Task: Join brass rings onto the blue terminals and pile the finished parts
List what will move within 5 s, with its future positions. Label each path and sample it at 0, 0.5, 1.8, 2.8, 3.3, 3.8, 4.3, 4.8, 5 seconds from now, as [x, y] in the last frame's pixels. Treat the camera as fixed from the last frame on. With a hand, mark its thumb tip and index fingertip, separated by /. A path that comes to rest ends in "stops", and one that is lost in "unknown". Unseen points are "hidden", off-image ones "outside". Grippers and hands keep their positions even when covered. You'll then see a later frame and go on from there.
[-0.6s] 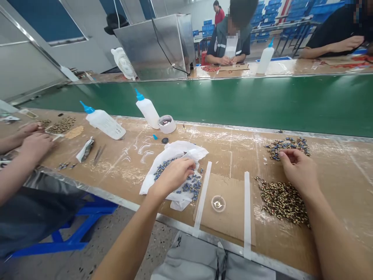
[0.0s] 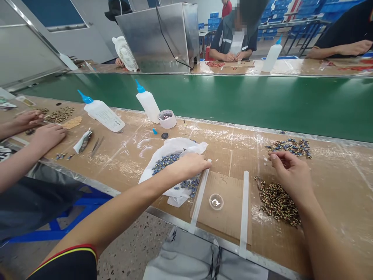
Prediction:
thin wooden toothpick: [217, 198] [217, 198] hidden [239, 170] [239, 171] [242, 175] [228, 186] [215, 197] [215, 197]
left hand: [201, 166]/[203, 172] [225, 166]/[228, 168] [230, 174]/[234, 176] [232, 176]/[235, 178] stops
right hand: [271, 156]/[269, 156] [231, 187]/[229, 186] [221, 195]/[218, 198] [245, 169]/[245, 167] [243, 171]/[242, 169] [246, 171]/[244, 169] [222, 197]/[215, 193] [255, 175]/[256, 175] [249, 175]/[250, 177]

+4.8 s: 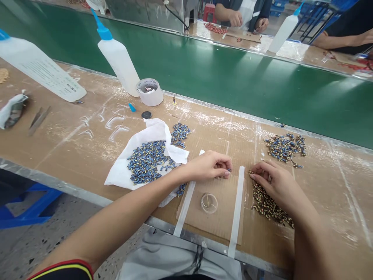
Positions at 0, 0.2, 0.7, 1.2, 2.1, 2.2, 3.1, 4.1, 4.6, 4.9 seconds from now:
blue terminal: [230, 173] [230, 172] [230, 167] [233, 167] [232, 167] [230, 165] [228, 171] [235, 167] [232, 168] [231, 171]
small brass ring: hidden [246, 170] [236, 168] [237, 165] [235, 167] [234, 165] [231, 171] [238, 165] [235, 168] [234, 170]
left hand: [227, 175]/[232, 174] [229, 175]/[231, 174] [229, 171]/[233, 171] [231, 170]/[232, 173] [229, 167]/[226, 169] [229, 166]/[227, 169] [226, 172]/[224, 175] [232, 170]/[228, 176] [230, 171]/[225, 176] [224, 172]/[223, 175]
right hand: [252, 174]/[252, 173] [247, 174]/[247, 176] [239, 170]/[233, 167] [239, 166]/[236, 157] [235, 170]/[235, 169] [235, 169]/[235, 170] [232, 173]/[233, 179] [239, 169]/[237, 168] [236, 169]/[234, 173] [234, 170]/[235, 178]

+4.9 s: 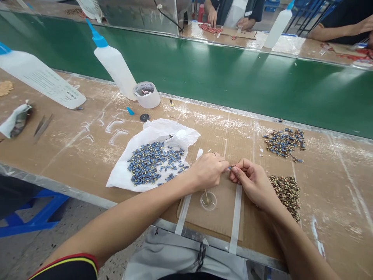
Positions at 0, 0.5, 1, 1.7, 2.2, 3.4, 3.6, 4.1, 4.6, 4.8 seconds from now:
left hand: [222, 170]/[222, 173] [223, 170]/[223, 172] [225, 166]/[222, 170] [221, 169]/[220, 173] [224, 165]/[222, 169] [162, 173]/[167, 176] [164, 168]/[168, 172] [219, 162]/[222, 166] [226, 165]/[226, 165] [224, 166]/[226, 165]
right hand: [232, 168]/[234, 175] [230, 168]/[234, 176] [234, 165]/[232, 170] [231, 168]/[233, 176] [234, 166]/[233, 173] [277, 151]/[274, 149] [276, 150]/[273, 148] [213, 194]/[210, 191] [215, 198]/[213, 203] [211, 200]/[207, 206]

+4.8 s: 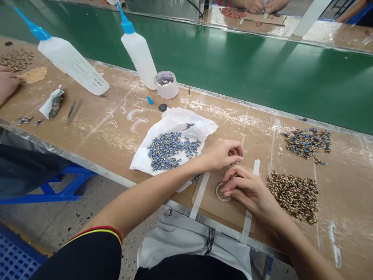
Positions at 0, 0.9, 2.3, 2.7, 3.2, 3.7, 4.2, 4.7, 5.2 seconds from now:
thin wooden toothpick: [226, 184] [247, 172] [249, 158] [250, 157] [225, 188] stops
small brass ring: hidden hidden hidden hidden hidden hidden hidden [265, 160] [261, 153]
right hand: [226, 189]/[222, 194] [255, 167]/[252, 167] [258, 157]/[255, 156] [260, 157]/[259, 155] [230, 188]/[225, 191] [275, 167]/[274, 168] [269, 162]/[266, 163] [268, 161]/[266, 163] [264, 155]/[260, 153]

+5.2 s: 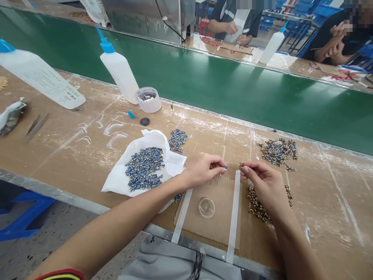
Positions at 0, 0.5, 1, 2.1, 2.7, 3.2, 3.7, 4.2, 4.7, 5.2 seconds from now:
blue terminal: [226, 166] [227, 169] [226, 171] [223, 178] [227, 171] stops
small brass ring: [241, 166] [232, 167] [230, 169] [226, 177] [230, 170] stops
left hand: [226, 171]/[226, 171] [227, 173]/[225, 175] [226, 174]/[225, 176] [221, 178]/[219, 181] [226, 174]/[226, 174] [226, 172]/[224, 176] [222, 175]/[220, 180] [223, 173]/[221, 178] [225, 174]/[219, 180] [225, 175]/[221, 182]
right hand: [243, 167]/[241, 165] [232, 170]/[232, 170] [231, 173]/[231, 172] [226, 179]/[228, 184] [229, 172]/[230, 174] [229, 172]/[229, 172] [226, 176]/[227, 180] [228, 173]/[227, 177] [232, 172]/[230, 175] [229, 174]/[231, 180]

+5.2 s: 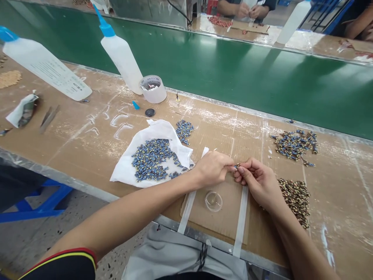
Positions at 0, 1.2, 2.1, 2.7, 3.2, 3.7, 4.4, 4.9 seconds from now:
left hand: [233, 168]/[228, 175] [242, 167]/[233, 175] [228, 172]/[227, 177] [234, 166]/[230, 175] [175, 160]/[176, 159] [158, 175]/[158, 170] [152, 166]/[156, 167] [165, 167]/[165, 165]
right hand: [238, 168]/[240, 174] [243, 168]/[242, 165] [239, 173]/[240, 178] [242, 167]/[241, 170] [308, 147]/[303, 147] [294, 153]/[290, 150] [280, 156]/[275, 154] [275, 157]/[270, 156]

